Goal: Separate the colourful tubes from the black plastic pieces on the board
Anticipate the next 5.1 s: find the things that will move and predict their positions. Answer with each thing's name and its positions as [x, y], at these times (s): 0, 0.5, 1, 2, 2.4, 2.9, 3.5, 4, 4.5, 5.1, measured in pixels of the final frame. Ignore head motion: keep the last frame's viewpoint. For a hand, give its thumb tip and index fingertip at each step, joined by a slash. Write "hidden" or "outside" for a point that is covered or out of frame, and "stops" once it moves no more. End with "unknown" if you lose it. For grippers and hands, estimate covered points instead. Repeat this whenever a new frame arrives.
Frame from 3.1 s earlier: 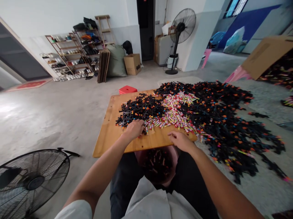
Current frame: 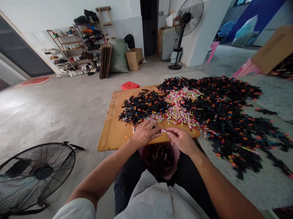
black plastic piece: hidden hidden hidden [156, 138] [156, 128] [159, 128] [160, 131] hidden hidden hidden
small pink and white tube: hidden hidden hidden [161, 128] [167, 128] [169, 129] [168, 130] [165, 149] hidden hidden
left hand: [161, 135]/[161, 130] [155, 133]/[156, 133] [155, 114]/[157, 108] [163, 132]/[165, 133] [162, 132]/[163, 128] [164, 130]/[166, 130] [166, 133]/[165, 138] [157, 132]/[158, 131] [153, 113]/[148, 110] [159, 114]/[156, 120]
right hand: [166, 132]/[163, 131] [166, 140]/[167, 145] [167, 122]/[168, 122] [162, 127]/[162, 129] [168, 128]/[167, 128] [170, 130]/[168, 129] [169, 129]/[167, 129] [164, 144]/[163, 146] [172, 122]/[171, 122] [166, 127]/[167, 126]

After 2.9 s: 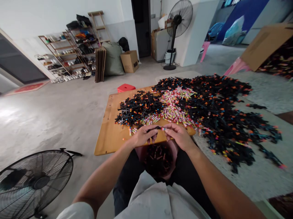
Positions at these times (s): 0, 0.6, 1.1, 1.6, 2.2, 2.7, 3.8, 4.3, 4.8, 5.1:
small pink and white tube: [163, 129] [163, 130] [161, 149] hidden hidden hidden hidden hidden hidden hidden
black plastic piece: hidden hidden hidden hidden [150, 124] [149, 122] [150, 123] [151, 123] [149, 123] [148, 131]
small pink and white tube: hidden hidden hidden hidden [160, 126] [160, 129] [159, 131] [160, 132] [158, 134] [155, 140]
left hand: [158, 131]/[161, 131] [160, 133]/[160, 138] [153, 133]/[154, 132] [149, 114]/[144, 112] [154, 115]/[151, 121] [154, 114]/[152, 122] [154, 116]/[153, 123] [156, 116]/[154, 123] [153, 117]/[152, 125] [152, 124]/[152, 132]
right hand: [164, 130]/[163, 129] [164, 129]/[162, 129] [161, 144]/[160, 146] [168, 122]/[167, 122] [161, 127]/[162, 126] [160, 130]/[159, 129] [159, 133]/[158, 131] [161, 134]/[160, 132] [157, 137]/[156, 134] [156, 145]/[154, 141]

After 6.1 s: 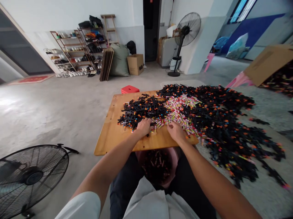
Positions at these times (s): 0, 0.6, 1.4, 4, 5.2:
black plastic piece: [152, 124] [157, 128] [162, 137] hidden hidden
small pink and white tube: hidden [168, 130] [169, 137] hidden hidden
black plastic piece: hidden hidden hidden [141, 127] [152, 126]
left hand: [153, 128]/[151, 124] [160, 133]/[161, 129] [167, 140]/[167, 142] [141, 114]/[141, 121] [145, 115]/[156, 126]
right hand: [168, 126]/[168, 127] [169, 130]/[169, 131] [171, 136]/[169, 137] [162, 136]/[162, 134] [156, 134]/[154, 134]

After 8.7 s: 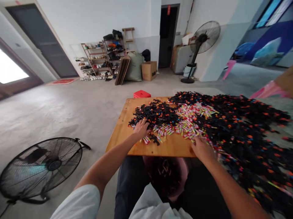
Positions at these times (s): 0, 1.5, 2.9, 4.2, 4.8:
black plastic piece: hidden [164, 135] [165, 140] [160, 138] [166, 145]
small pink and white tube: hidden [172, 144] [177, 147] [173, 143] [176, 149]
left hand: [149, 130]/[149, 126] [161, 123]/[164, 128] [156, 131]/[160, 134] [163, 140]/[166, 138] [173, 148]/[174, 149]
right hand: [194, 142]/[193, 141] [174, 144]/[174, 144] [180, 149]/[179, 149] [174, 143]/[174, 143] [177, 150]/[176, 148]

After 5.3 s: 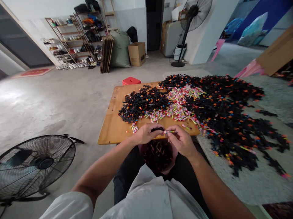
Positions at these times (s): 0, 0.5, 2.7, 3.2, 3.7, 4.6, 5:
black plastic piece: hidden hidden [140, 114] [146, 119] [147, 119] [153, 124] [155, 129]
small pink and white tube: hidden hidden [153, 124] [153, 127] [154, 128] [162, 127] [161, 124]
left hand: [164, 132]/[165, 133] [164, 135]/[164, 138] [134, 108]/[137, 110] [137, 110]/[142, 113] [137, 110]/[141, 113] [147, 117]/[144, 120] [160, 132]/[156, 125]
right hand: [168, 133]/[166, 132] [166, 135]/[165, 134] [150, 125]/[150, 126] [153, 127]/[153, 128] [155, 128]/[155, 129] [163, 126]/[161, 123] [160, 128]/[159, 124]

